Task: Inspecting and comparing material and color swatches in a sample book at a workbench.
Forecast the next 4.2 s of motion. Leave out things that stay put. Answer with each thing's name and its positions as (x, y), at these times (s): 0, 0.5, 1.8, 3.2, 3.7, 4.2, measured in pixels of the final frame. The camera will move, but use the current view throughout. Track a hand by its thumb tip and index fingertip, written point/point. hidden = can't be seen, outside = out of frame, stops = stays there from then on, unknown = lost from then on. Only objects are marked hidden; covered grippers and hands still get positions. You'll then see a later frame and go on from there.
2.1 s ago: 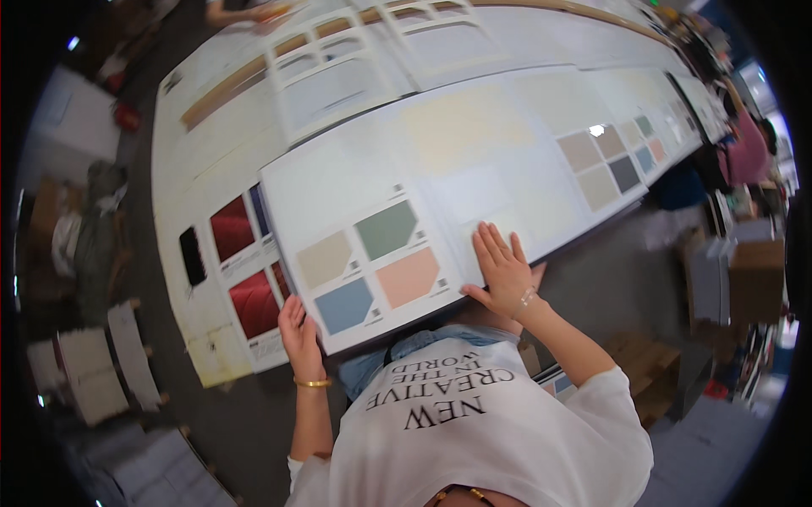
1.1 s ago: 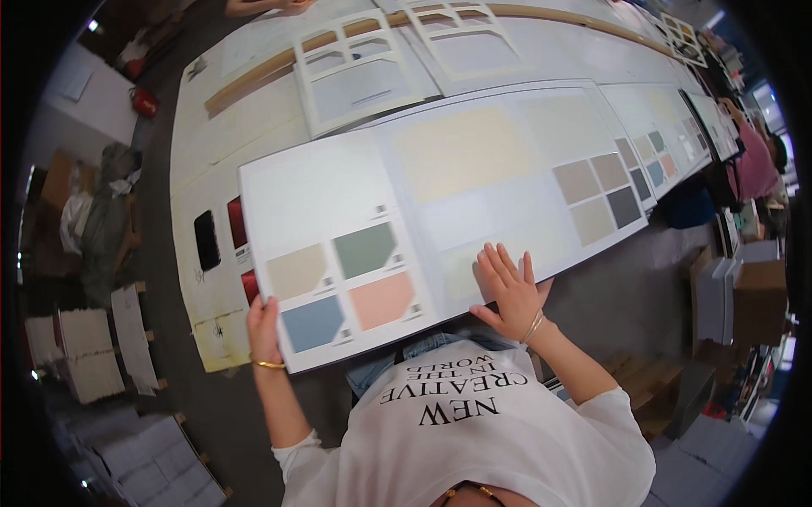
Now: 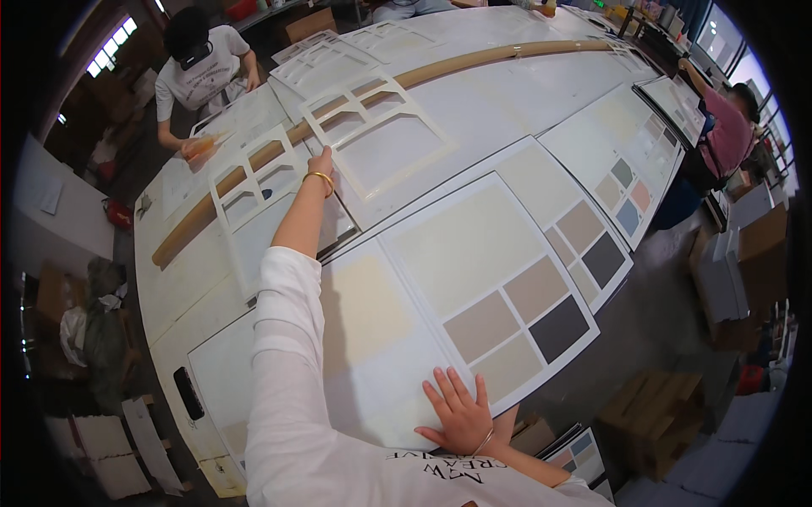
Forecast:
white die-cut window overlay with QR codes: (373, 127) (383, 115) (361, 170) (355, 340) (297, 255) (276, 390)
left hand: (326, 142)/(330, 157) (339, 132)/(345, 133) (143, 233)/(162, 185) (183, 147)/(163, 100) unknown
right hand: (418, 426)/(428, 384) (415, 426)/(427, 382) (409, 188)/(398, 170) (422, 399)/(387, 401) (413, 366)/(397, 346) (383, 441)/(369, 438)

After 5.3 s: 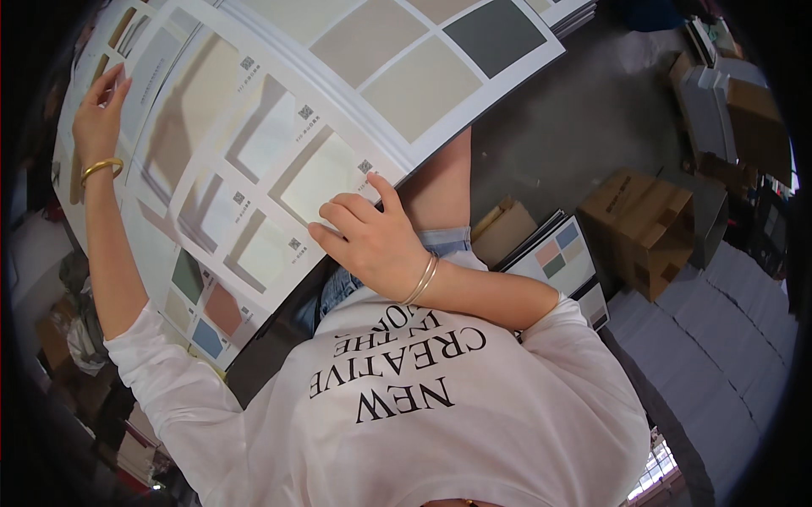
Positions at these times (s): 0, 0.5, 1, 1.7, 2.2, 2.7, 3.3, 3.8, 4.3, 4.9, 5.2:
white die-cut window overlay with QR codes: (216, 146) (218, 146) (220, 146) (222, 147) (223, 151) (220, 152) (225, 150) (246, 125) (225, 151) stops
left hand: (125, 80)/(119, 66) (131, 77)/(124, 63) (132, 77)/(127, 64) (133, 78)/(128, 64) (136, 74)/(126, 65) (137, 76)/(128, 68) (145, 73)/(136, 65) (147, 74)/(137, 65) stops
right hand: (339, 241)/(320, 230) (339, 240)/(321, 229) (339, 240)/(321, 229) (339, 239)/(320, 228) (347, 244)/(321, 223) (351, 240)/(327, 222) (357, 237)/(329, 219) unknown

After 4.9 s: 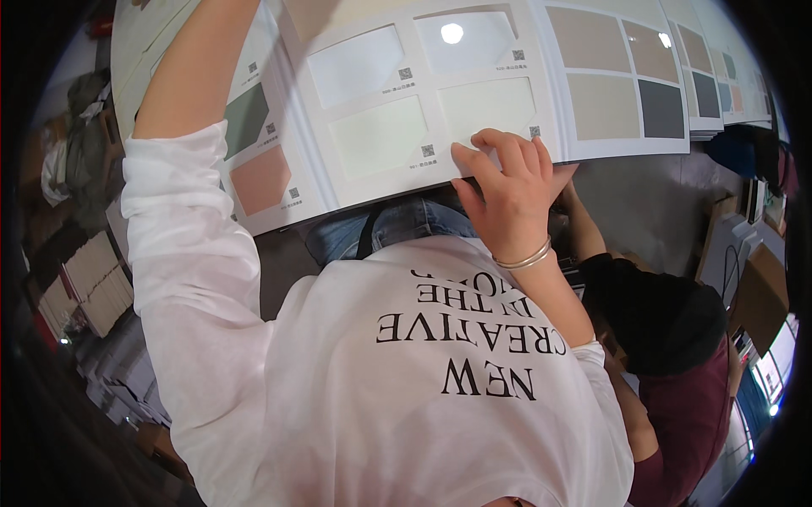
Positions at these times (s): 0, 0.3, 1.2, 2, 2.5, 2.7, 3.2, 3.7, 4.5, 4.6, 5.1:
white die-cut window overlay with QR codes: (402, 18) (402, 18) (401, 18) (418, 13) (395, 14) (394, 14) (390, 18) (384, 31) (394, 39) (396, 39) (429, 29)
left hand: outside outside outside outside outside outside outside outside outside (246, 11)/outside (262, 21)/outside
right hand: (465, 184)/(459, 152) (467, 183)/(459, 151) (438, 200)/(424, 167) (385, 241)/(358, 195) (487, 209)/(521, 159) (488, 208)/(519, 158) (478, 161)/(525, 95) unknown

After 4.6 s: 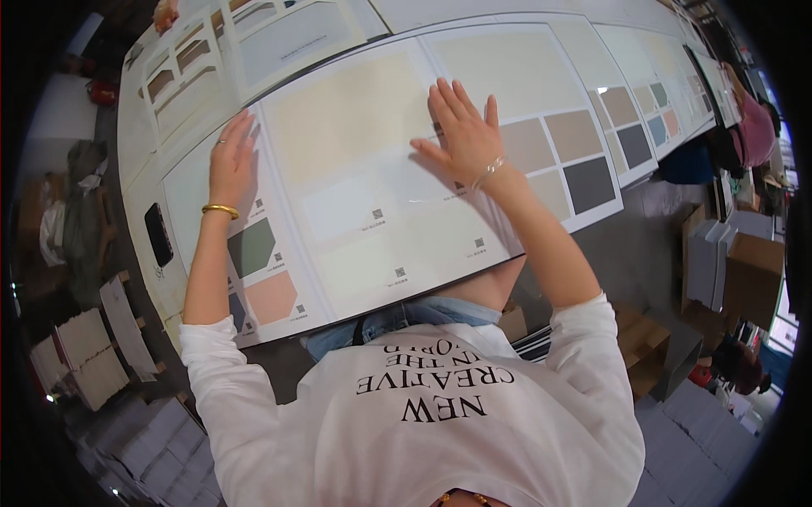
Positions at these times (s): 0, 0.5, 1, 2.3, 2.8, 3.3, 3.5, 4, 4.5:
white die-cut window overlay with QR codes: (368, 171) (389, 162) stops
left hand: (246, 141)/(252, 118) (260, 153)/(260, 122) (275, 155)/(290, 133) (278, 147)/(286, 124) (288, 121)/(286, 92) (281, 118)/(272, 93) (274, 123)/(267, 97) (298, 157)/(295, 119) (325, 269)/(333, 233)
right hand: (412, 145)/(438, 88) (417, 102)/(429, 57) unknown

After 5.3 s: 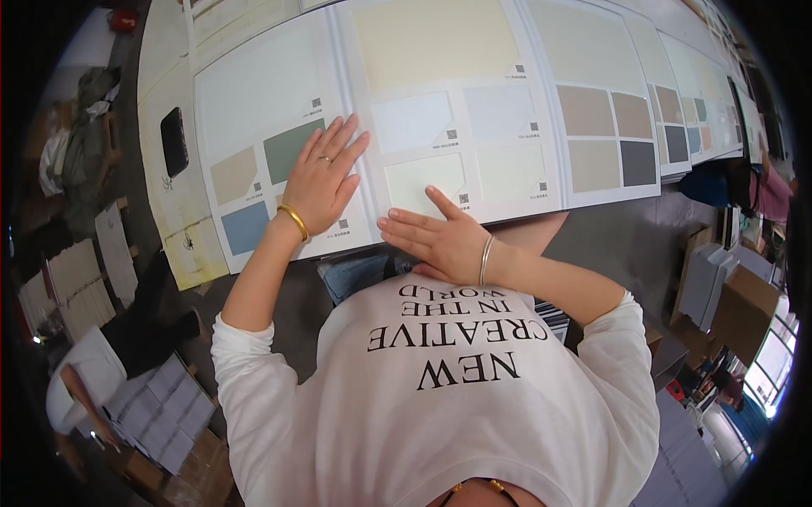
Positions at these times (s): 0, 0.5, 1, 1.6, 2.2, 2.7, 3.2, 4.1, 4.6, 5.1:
tri-fold color swatch sample book: (454, 86) (454, 86) (454, 86) (454, 86) (454, 86) (454, 86) (454, 86) (485, 112) (494, 101) (646, 51)
white die-cut window overlay with QR codes: (454, 86) (454, 86) (454, 86) (454, 86) (454, 86) (454, 86) (454, 86) (486, 109) (494, 101) (646, 51)
left hand: (352, 176)/(366, 137) (376, 213)/(363, 151) (383, 226)/(365, 151) (389, 238)/(368, 154) (388, 246)/(369, 163) (382, 238)/(363, 155) (381, 231)/(360, 160) (262, 272)/(272, 268) (235, 242)/(242, 222) (461, 62)/(475, 52)
right hand: (414, 269)/(384, 235) (442, 258)/(443, 203) (478, 262)/(499, 206) (393, 129)/(415, 70) (464, 1)/outside (487, 110)/(492, 59) (515, 234)/(550, 198) (604, 209)/(596, 217) (618, 197)/(616, 195) (743, 155)/(751, 164)

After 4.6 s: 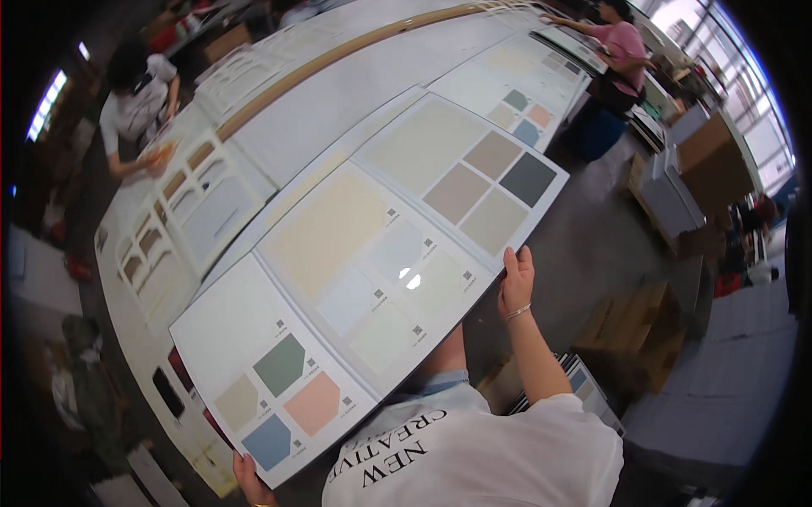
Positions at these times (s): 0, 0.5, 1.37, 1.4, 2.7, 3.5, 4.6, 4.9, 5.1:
tri-fold color swatch sample book: (365, 260) (453, 106) (524, 77) stops
white die-cut window overlay with QR codes: (365, 260) (453, 106) (524, 77) stops
white die-cut window overlay: (152, 260) (152, 260) (152, 260) (152, 260) (152, 260) (144, 269) (84, 254) (89, 271) (123, 291)
left hand: (247, 451)/(247, 436) (319, 253)/(327, 236) (315, 317)/(326, 302) (311, 317)/(321, 302) (196, 313)/(184, 305) (203, 295)/(195, 286) (70, 224)/(77, 215) unknown
right hand: (508, 246)/(506, 246) (568, 91)/(584, 85) (366, 302)/(378, 276) (354, 306)/(364, 280) (366, 333)/(355, 300) (371, 338)/(359, 303) (290, 291)/(295, 289) (150, 232)/(122, 240) (155, 236)/(134, 240)

